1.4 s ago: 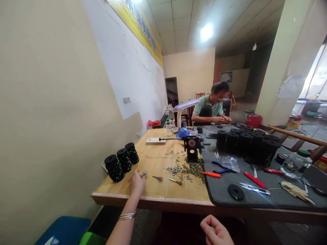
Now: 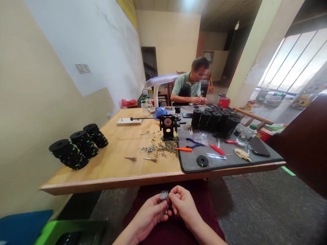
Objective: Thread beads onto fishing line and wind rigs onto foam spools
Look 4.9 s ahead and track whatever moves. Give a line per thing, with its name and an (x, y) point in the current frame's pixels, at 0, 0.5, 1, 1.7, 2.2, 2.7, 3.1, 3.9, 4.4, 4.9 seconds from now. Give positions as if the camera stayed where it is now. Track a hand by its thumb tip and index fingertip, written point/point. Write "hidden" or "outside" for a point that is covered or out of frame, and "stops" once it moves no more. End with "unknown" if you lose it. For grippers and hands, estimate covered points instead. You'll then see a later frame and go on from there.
light gray stopper bead bundle: (164, 196) (158, 196) (161, 198) (160, 196) (157, 194) (157, 195) (157, 196) (160, 199) (157, 199) (153, 197)
left hand: (170, 202)/(171, 199) (168, 198)/(164, 201) (169, 205)/(166, 206) (168, 197)/(164, 201) (166, 195)/(163, 200) (166, 194)/(161, 201) (166, 195)/(162, 201) (168, 198)/(164, 204) (169, 198)/(166, 203) (165, 200)/(160, 205)
right hand: (168, 191)/(172, 197) (166, 194)/(170, 198) (166, 193)/(168, 198) (167, 193)/(171, 198) (164, 200)/(168, 207) (164, 203)/(168, 208) (165, 201)/(168, 207) (171, 189)/(173, 196) (168, 192)/(171, 198) (167, 203)/(168, 207)

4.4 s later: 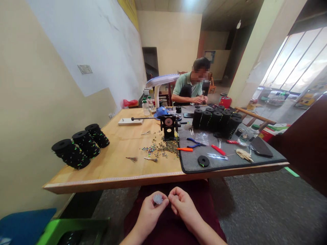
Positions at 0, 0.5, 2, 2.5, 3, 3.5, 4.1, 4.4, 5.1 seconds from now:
light gray stopper bead bundle: (158, 199) (154, 198) (132, 172) (123, 168) (115, 164) stops
silver thread snips: (217, 157) (217, 157) (217, 157) (217, 157) (217, 157) (217, 157) (217, 157) (214, 157) (188, 188)
left hand: (169, 199)/(167, 204) (165, 200)/(161, 206) (137, 173)/(136, 175) (120, 165)/(121, 163) (178, 185)/(177, 188) (180, 189)/(180, 189) (178, 190)/(176, 193) (174, 187)/(172, 191) (178, 193)/(174, 198)
right hand: (169, 193)/(172, 198) (168, 203)/(169, 208) (174, 188)/(176, 194) (177, 185)/(176, 191) (180, 187)/(180, 193) (181, 190)/(182, 196) (199, 179)/(196, 180) (221, 158)/(216, 160) (190, 193)/(189, 198)

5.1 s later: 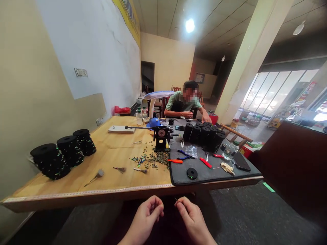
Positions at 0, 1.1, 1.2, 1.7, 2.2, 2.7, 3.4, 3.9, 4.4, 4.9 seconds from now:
silver thread snips: (177, 200) (188, 189) (202, 175) (202, 166) (207, 169) stops
left hand: (167, 204)/(162, 211) (170, 209)/(165, 216) (170, 208)/(167, 210) (166, 205)/(163, 191) (150, 193)/(147, 184) (106, 192)/(105, 190) (131, 209)/(138, 200) (130, 210)/(137, 189) (135, 204)/(135, 188) (135, 203)/(136, 189)
right hand: (178, 205)/(177, 211) (187, 194)/(187, 196) (201, 177)/(202, 179) (203, 168)/(204, 165) (153, 200)/(150, 205) (148, 188)/(148, 193) (143, 185)/(142, 189) (144, 185)/(143, 188) (151, 186)/(149, 188) (158, 185)/(156, 187)

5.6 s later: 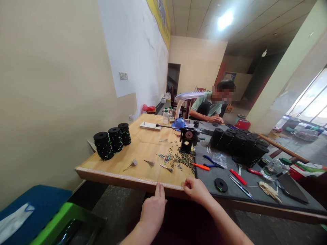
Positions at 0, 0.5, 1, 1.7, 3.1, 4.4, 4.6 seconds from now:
thin fishing line with beads: hidden hidden (184, 204) (186, 210) (185, 206) (195, 207) (195, 211)
left hand: (161, 199)/(161, 185) (162, 197)/(163, 184) (184, 204)/(184, 211) (182, 205)/(179, 211) (181, 204)/(178, 211) (196, 212)/(193, 211) (196, 214)/(191, 217)
right hand: (187, 187)/(185, 190) (188, 190)/(185, 192) (188, 206)/(185, 209) (194, 214)/(189, 214) (192, 210)/(189, 212) (201, 209)/(199, 213) (202, 212)/(200, 216)

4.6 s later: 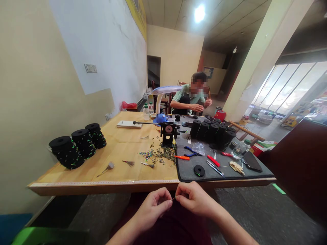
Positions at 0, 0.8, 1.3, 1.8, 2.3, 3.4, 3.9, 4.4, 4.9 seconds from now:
left hand: (174, 202)/(170, 205) (174, 199)/(170, 205) (175, 200)/(174, 199) (174, 198)/(170, 204) stops

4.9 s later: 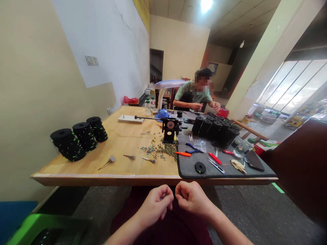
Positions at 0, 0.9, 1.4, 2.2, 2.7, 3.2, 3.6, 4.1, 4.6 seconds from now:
black foam spool: (200, 167) (200, 167) (198, 169) (161, 213) (161, 218) stops
left hand: (176, 194)/(172, 201) (171, 206)/(166, 210) unknown
right hand: (180, 197)/(177, 199) (202, 170)/(202, 166) (198, 170)/(199, 167) (169, 216)/(172, 219) (166, 226)/(171, 224) (168, 229)/(171, 229) (168, 231)/(172, 230) (169, 231)/(172, 229) (168, 227)/(173, 229)

